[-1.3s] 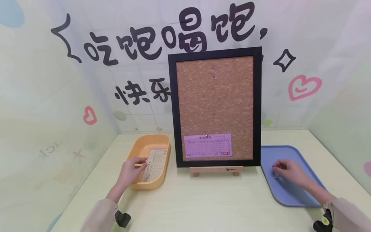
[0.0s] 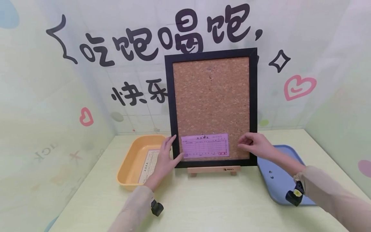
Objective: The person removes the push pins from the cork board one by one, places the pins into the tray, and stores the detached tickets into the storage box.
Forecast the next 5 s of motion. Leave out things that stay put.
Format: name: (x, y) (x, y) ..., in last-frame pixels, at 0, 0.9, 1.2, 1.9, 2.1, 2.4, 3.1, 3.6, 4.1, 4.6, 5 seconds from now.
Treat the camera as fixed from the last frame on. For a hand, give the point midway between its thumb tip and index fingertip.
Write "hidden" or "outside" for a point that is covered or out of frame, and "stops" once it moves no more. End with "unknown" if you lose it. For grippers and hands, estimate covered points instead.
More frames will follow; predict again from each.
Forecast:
right hand: (233, 145) (210, 141) (205, 141) (202, 139) stops

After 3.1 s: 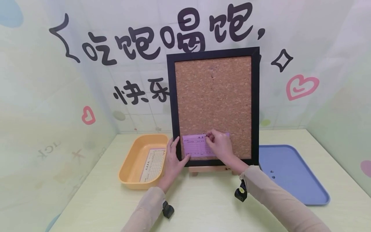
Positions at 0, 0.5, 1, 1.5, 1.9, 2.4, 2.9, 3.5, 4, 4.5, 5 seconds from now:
small dark push pin: (206, 135) (206, 135) (206, 135) (206, 135) (206, 135) (205, 136) (205, 136) (206, 135) (208, 139) (213, 142) (214, 143)
right hand: (201, 137) (202, 137) (202, 137) (202, 137) (202, 137) (202, 137) (201, 138) (201, 137) (203, 141) (208, 144) (210, 144)

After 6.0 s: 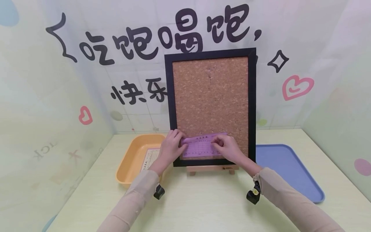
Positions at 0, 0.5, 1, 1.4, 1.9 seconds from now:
purple paper ticket: (204, 146) (204, 145) (203, 145) (196, 142) (169, 139)
small dark push pin: (212, 142) (212, 142) (216, 142) (223, 143) (237, 142)
left hand: (181, 141) (181, 140) (179, 139) (169, 139) (141, 141)
right hand: (207, 144) (207, 144) (211, 144) (218, 143) (233, 143)

